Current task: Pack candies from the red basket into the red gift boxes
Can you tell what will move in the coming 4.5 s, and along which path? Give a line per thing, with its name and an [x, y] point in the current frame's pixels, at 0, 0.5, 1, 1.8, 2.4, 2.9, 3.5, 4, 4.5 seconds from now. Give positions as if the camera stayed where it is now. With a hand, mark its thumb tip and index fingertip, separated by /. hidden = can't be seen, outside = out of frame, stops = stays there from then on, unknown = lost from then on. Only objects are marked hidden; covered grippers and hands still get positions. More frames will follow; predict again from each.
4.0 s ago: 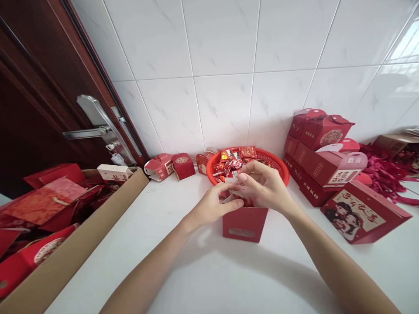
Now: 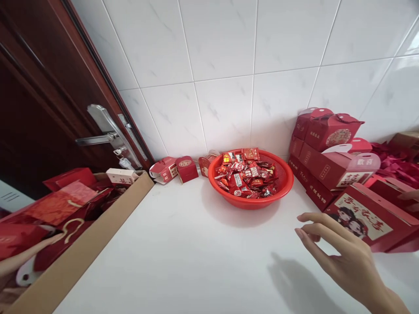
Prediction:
red gift box with rope handles: hidden hidden hidden [223, 236] [240, 256] [242, 237] [241, 245] [249, 238] [251, 239]
right hand: [301, 229]/[302, 234] [296, 232]/[295, 236] [293, 233]/[291, 237] [236, 224]/[241, 222] [226, 232]/[232, 201] [259, 216]/[248, 208] [266, 229]/[266, 226] [267, 186]/[273, 192] [248, 198]/[249, 191]

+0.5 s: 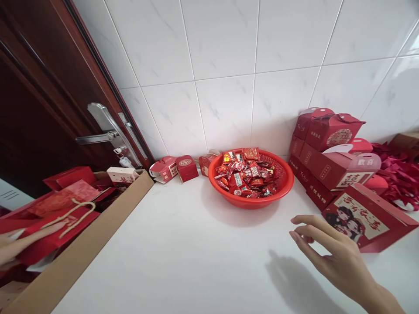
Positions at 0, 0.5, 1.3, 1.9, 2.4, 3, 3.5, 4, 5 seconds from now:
red gift box with rope handles: hidden hidden [224, 236] [241, 256] [242, 237] [242, 245] [250, 238] stops
right hand: [297, 232]/[296, 236] [294, 233]/[292, 237] [237, 224]/[241, 222] [226, 232]/[232, 200] [260, 216]/[249, 207] [266, 228]/[267, 226] [267, 186]/[274, 192] [248, 198]/[250, 191] [248, 174]/[247, 176]

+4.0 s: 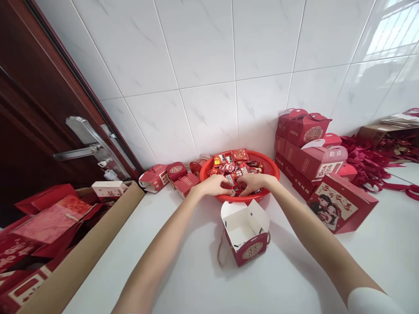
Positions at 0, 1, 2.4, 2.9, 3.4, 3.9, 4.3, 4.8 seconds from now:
left hand: [231, 194]/[233, 190] [235, 174]/[232, 160] [226, 170]/[219, 151] [217, 169]/[221, 163] [223, 182]/[225, 179] [217, 162]/[217, 165] [224, 173]/[224, 172] [230, 186]/[226, 184]
right hand: [240, 197]/[241, 190] [239, 174]/[237, 177] [246, 162]/[246, 157] [247, 161]/[253, 161] [252, 161]/[255, 158] [248, 161]/[251, 159] [249, 160]/[250, 158] [250, 157]/[251, 157]

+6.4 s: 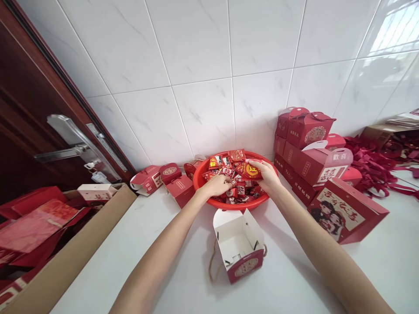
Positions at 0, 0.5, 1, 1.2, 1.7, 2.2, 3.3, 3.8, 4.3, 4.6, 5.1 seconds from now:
handful of red wrapped candies: [230, 181] [233, 192] hidden hidden hidden hidden hidden hidden hidden hidden hidden
left hand: [231, 185]/[232, 190] [233, 202]/[235, 201] [243, 207]/[234, 201] [237, 206]/[236, 199] [234, 178]/[226, 183] [230, 167]/[226, 171] [239, 189]/[237, 193] [239, 196]/[234, 196] [230, 168]/[229, 175] [230, 166]/[229, 173] [227, 168]/[234, 170]

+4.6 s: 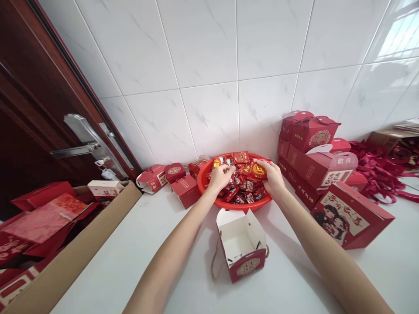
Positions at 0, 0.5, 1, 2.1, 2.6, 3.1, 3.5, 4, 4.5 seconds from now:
red snack packet with yellow logo: [259, 170] [258, 170] [258, 169] [272, 172] [280, 172] [281, 167] [290, 163] [286, 166] [284, 165]
handful of red wrapped candies: hidden hidden [240, 174] [239, 248] [238, 249] [235, 253] stops
left hand: [234, 167]/[232, 174] [231, 169]/[237, 171] [242, 173]/[238, 178] [240, 218]/[250, 219] [241, 266]/[239, 260] [243, 226]/[248, 223] [248, 204]/[251, 203] [248, 204]/[251, 199] [249, 187]/[250, 189]
right hand: [255, 161]/[257, 159] [255, 160]/[257, 159] [256, 159]/[258, 158] [270, 160]/[269, 161] [279, 157]/[277, 158] [280, 151]/[278, 154] [289, 147]/[287, 151] [285, 151]/[282, 152] [282, 151]/[279, 152]

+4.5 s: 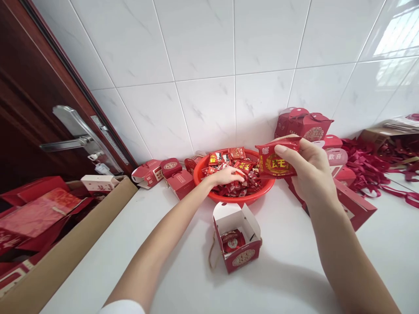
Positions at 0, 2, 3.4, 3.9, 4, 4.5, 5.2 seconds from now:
red gift box with rope handles: [238, 240] [233, 239] hidden [235, 246] [234, 246] [217, 244] [215, 245]
red snack packet with yellow logo: [277, 160] [268, 254] [241, 222] [236, 247] [234, 247] [214, 247] hidden
left hand: [244, 182]/[245, 183] [229, 180]/[230, 179] unknown
right hand: [275, 145]/[273, 147] [267, 270]/[259, 273] [234, 214]/[229, 206] [240, 228]/[235, 235] [240, 235]/[242, 244] [236, 228]/[232, 220] [223, 264]/[227, 245]

